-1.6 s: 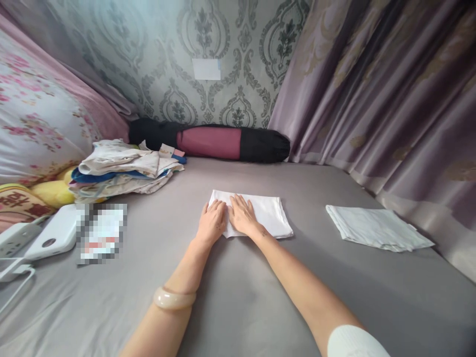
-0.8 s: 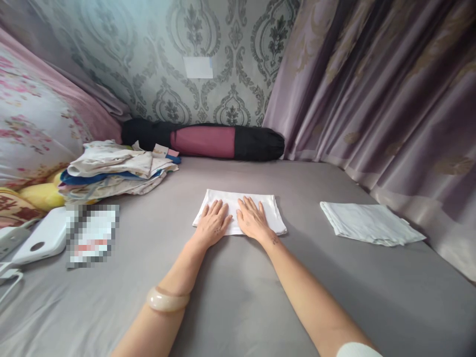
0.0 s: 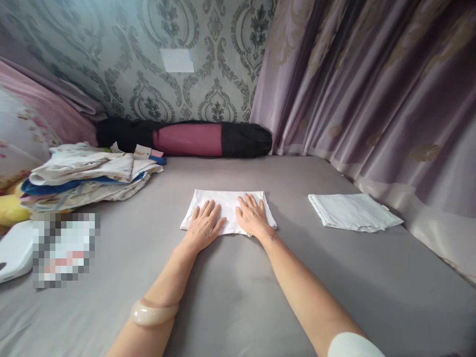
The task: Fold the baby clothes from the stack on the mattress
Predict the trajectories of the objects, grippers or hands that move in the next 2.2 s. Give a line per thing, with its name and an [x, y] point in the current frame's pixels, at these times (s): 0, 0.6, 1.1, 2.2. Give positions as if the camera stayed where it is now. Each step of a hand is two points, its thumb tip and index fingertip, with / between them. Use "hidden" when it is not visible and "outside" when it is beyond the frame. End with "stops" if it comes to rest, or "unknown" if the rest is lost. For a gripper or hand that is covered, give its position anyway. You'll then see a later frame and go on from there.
left hand: [224, 219]/[221, 207] [222, 218]/[220, 207] [217, 215]/[214, 205] [193, 207]/[190, 210]

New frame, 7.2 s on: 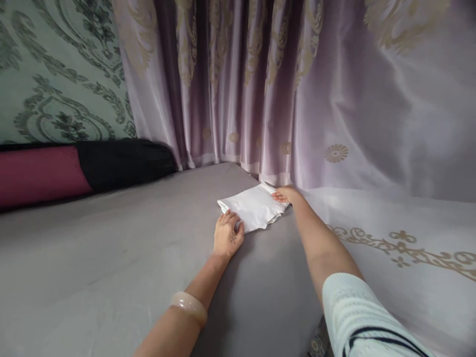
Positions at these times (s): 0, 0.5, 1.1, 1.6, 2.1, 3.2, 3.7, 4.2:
left hand: [241, 224]/[243, 221] [240, 223]/[243, 221] [215, 229]/[218, 224] [165, 260]/[174, 254] [62, 301]/[68, 295] unknown

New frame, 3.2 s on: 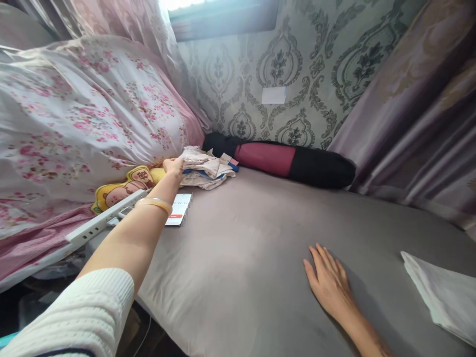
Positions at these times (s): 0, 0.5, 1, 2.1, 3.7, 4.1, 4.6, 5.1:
printed long-sleeve baby shirt: [193, 157] hidden hidden [279, 199] [306, 255] [308, 257] [310, 256] [341, 257]
right hand: [307, 263]/[311, 249] [307, 263]/[311, 249] [307, 263]/[310, 249] [311, 263]/[310, 245] [326, 265]/[320, 264] [331, 258]/[323, 257] [333, 258]/[324, 252] [468, 292]/[401, 251]

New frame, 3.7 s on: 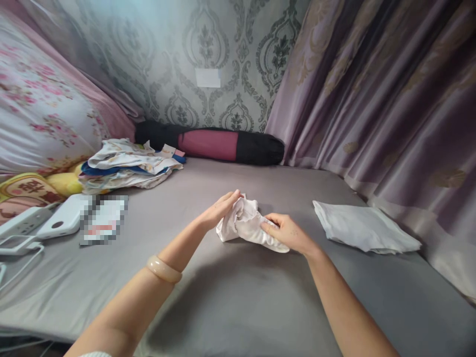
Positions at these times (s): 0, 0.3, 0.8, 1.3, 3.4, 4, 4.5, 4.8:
printed long-sleeve baby shirt: [247, 222] [248, 223] [249, 221] [255, 212] [243, 191] [237, 177] [240, 178] [242, 175]
left hand: [238, 191]/[243, 198] [233, 211]/[226, 218] [236, 223]/[232, 223] [202, 177]/[195, 173] unknown
right hand: [261, 224]/[259, 225] [264, 218]/[261, 219] [261, 217]/[258, 214] [309, 208]/[290, 196] [280, 157]/[275, 162] [288, 157]/[279, 161] [288, 144]/[285, 148] [287, 142]/[283, 145]

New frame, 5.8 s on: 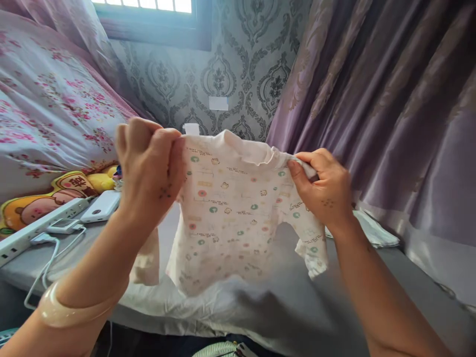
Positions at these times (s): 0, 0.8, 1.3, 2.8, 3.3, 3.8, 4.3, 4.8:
printed long-sleeve baby shirt: [229, 211] [235, 234] [237, 232] [238, 218] stops
left hand: [181, 148]/[186, 143] [220, 192]/[218, 192] [221, 192]/[220, 193] [203, 192]/[197, 197] [191, 210]/[184, 211] [186, 195]/[189, 191] [183, 204]/[185, 196] [213, 225]/[204, 232]
right hand: [293, 163]/[288, 162] [257, 197]/[257, 197] [256, 196]/[257, 196] [278, 207]/[279, 213] [286, 224]/[293, 227] [295, 206]/[297, 205] [293, 212]/[298, 200] [263, 236]/[269, 242]

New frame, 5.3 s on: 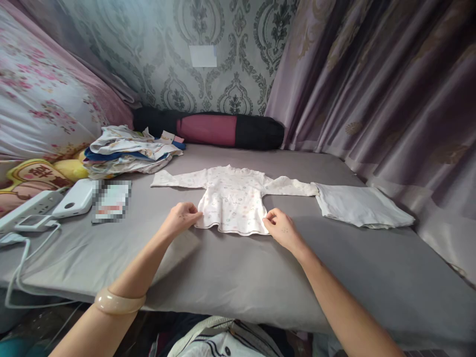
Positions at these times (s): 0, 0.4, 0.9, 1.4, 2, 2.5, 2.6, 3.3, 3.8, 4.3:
left hand: [201, 215]/[197, 219] [196, 210]/[191, 209] [211, 186]/[205, 188] [210, 187]/[206, 186] [219, 195]/[219, 192] [248, 215]/[241, 198] [250, 217]/[243, 198] [245, 208]/[240, 199] [247, 208]/[234, 192] [231, 198]/[226, 189]
right hand: [265, 219]/[267, 221] [266, 221]/[265, 223] [267, 193]/[267, 193] [264, 194]/[266, 192] [262, 199]/[255, 197] [240, 193]/[241, 188] [239, 190]/[241, 185] [250, 170]/[247, 169] [250, 169]/[249, 168] [235, 167]/[230, 164]

